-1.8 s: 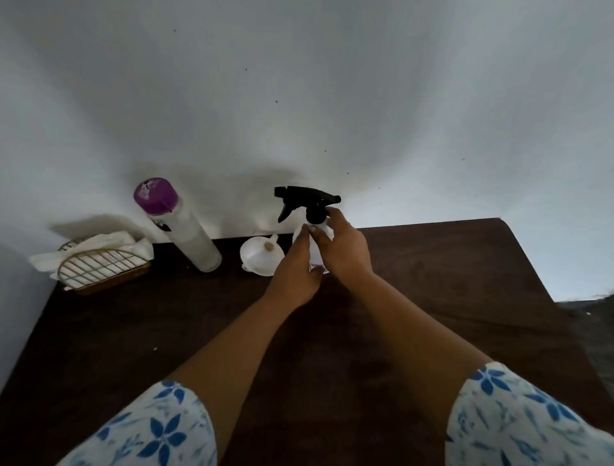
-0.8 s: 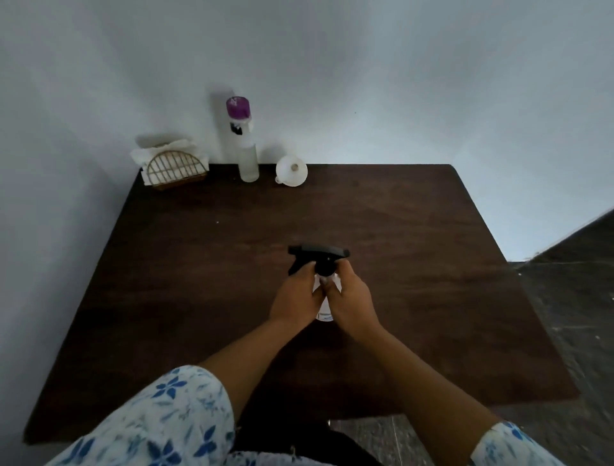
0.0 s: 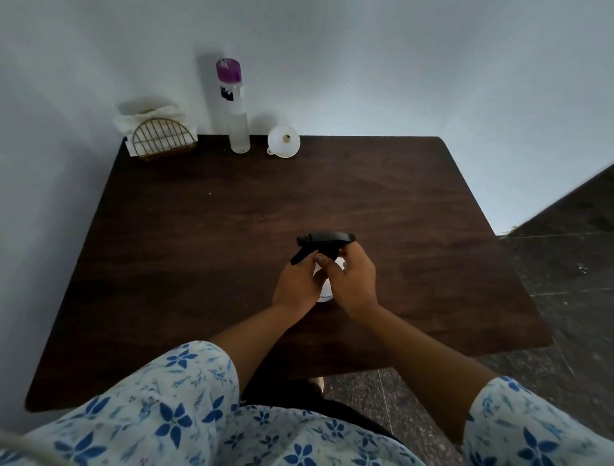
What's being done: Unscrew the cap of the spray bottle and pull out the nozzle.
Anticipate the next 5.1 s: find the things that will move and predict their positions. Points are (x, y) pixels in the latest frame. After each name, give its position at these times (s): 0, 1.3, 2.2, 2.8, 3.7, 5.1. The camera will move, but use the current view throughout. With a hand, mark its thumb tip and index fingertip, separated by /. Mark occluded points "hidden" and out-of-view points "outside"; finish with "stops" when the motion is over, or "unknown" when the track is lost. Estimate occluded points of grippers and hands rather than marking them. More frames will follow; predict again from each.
black spray nozzle with tube: (325, 242) (320, 241) (344, 222) (425, 203) (469, 231) (445, 222)
right hand: (321, 254)/(326, 241) (315, 255)/(333, 222) (341, 245)/(348, 206) (401, 219)/(426, 180) (440, 235)/(456, 224) (429, 231)/(451, 227)

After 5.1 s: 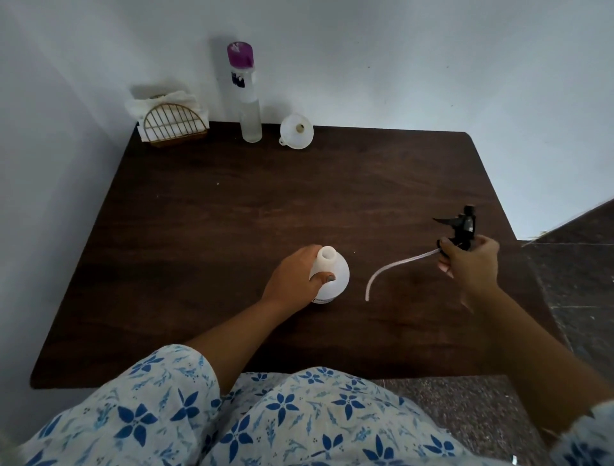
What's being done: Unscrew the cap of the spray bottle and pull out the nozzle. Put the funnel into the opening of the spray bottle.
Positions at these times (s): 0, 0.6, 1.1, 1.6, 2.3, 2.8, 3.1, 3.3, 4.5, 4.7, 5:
black spray nozzle with tube: (462, 229) (383, 236) (382, 246) (392, 276) stops
white funnel: (296, 132) (296, 132) (296, 132) (296, 132) (296, 131) (297, 136) (304, 142) (312, 146) (338, 222) (338, 218) (336, 217)
left hand: (332, 271)/(325, 248) (331, 266)/(319, 239) (333, 276)/(324, 238) (300, 223)/(289, 192) (295, 139)/(272, 122) (298, 151)/(285, 128) (295, 151)/(285, 125) (305, 154)/(291, 124) (325, 243)/(312, 191) (326, 238)/(312, 186) (325, 236)/(311, 187)
right hand: (443, 238)/(469, 235) (389, 238)/(399, 219) (379, 244)/(393, 218) (363, 212)/(379, 180) (302, 138)/(313, 112) (309, 139)/(310, 107) (318, 143)/(320, 109) (321, 147)/(325, 114) (349, 246)/(359, 194) (351, 241)/(360, 192) (347, 238)/(353, 191)

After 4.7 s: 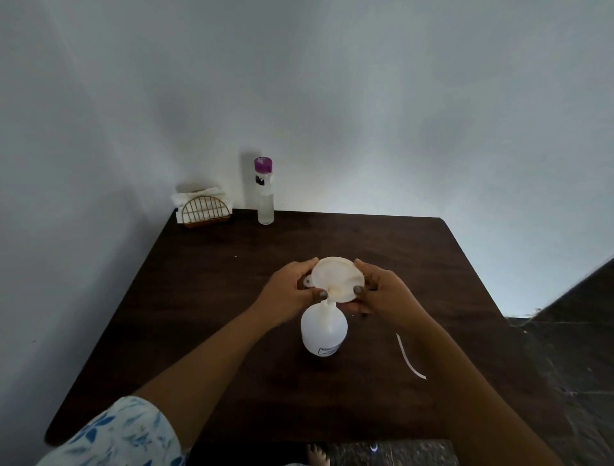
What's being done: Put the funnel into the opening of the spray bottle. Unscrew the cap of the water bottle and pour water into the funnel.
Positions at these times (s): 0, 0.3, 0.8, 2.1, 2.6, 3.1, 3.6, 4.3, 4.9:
clear water bottle: (265, 199) (265, 199) (265, 199) (265, 199) (265, 199) (265, 199) (264, 203) (243, 240) (245, 278)
purple bottle cap: (263, 164) (263, 164) (263, 164) (263, 164) (263, 164) (263, 164) (261, 175) (236, 192) (235, 215)
left hand: (328, 291)/(316, 253) (327, 290)/(315, 253) (327, 287)/(316, 253) (291, 233)/(274, 213) (260, 203)/(243, 187) (259, 194)/(245, 178) (268, 200)/(253, 181) (265, 213)/(244, 190) (265, 249)/(253, 217)
right hand: (347, 295)/(352, 257) (344, 292)/(347, 257) (351, 286)/(343, 262) (320, 230)/(333, 205) (274, 203)/(285, 174) (251, 180)/(260, 146) (254, 177)/(258, 160) (217, 199)/(228, 176) (213, 235)/(218, 204)

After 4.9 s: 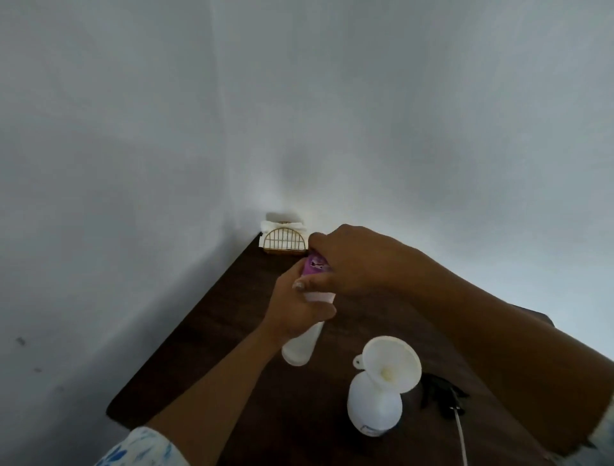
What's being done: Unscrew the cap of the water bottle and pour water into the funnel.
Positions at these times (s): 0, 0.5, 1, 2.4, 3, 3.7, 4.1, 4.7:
clear water bottle: (307, 325) (312, 331) (313, 336) (315, 323) (336, 314) (508, 353) (490, 388) (439, 365)
purple bottle cap: (316, 266) (326, 281) (330, 277) (351, 260) (379, 281) (562, 297) (525, 337) (463, 335)
left hand: (336, 307)/(331, 270) (347, 318)/(338, 280) (348, 323)/(341, 283) (347, 319)/(340, 283) (378, 301)/(361, 256) (453, 341)/(431, 277) (406, 405)/(384, 318) (410, 405)/(395, 339)
right hand: (293, 283)/(303, 251) (327, 299)/(303, 269) (310, 289)/(320, 262) (344, 282)/(326, 258) (340, 302)/(344, 261) (496, 326)/(510, 294) (467, 369)/(491, 340) (432, 387)/(448, 345)

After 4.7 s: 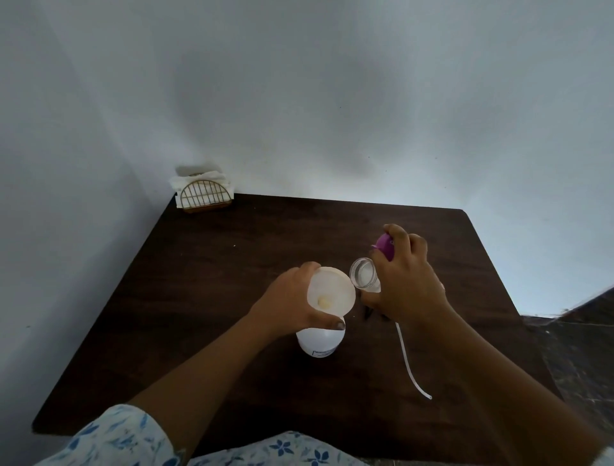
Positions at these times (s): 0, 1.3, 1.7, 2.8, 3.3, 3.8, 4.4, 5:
clear water bottle: (370, 279) (405, 259) stops
purple bottle cap: (386, 246) (371, 240) stops
right hand: (363, 301)/(373, 259) (373, 288)/(364, 257) (375, 289)/(363, 257) (374, 288)/(362, 256) (374, 284)/(363, 256) (376, 285)/(366, 258) (375, 283)/(365, 257) (373, 288)/(362, 258)

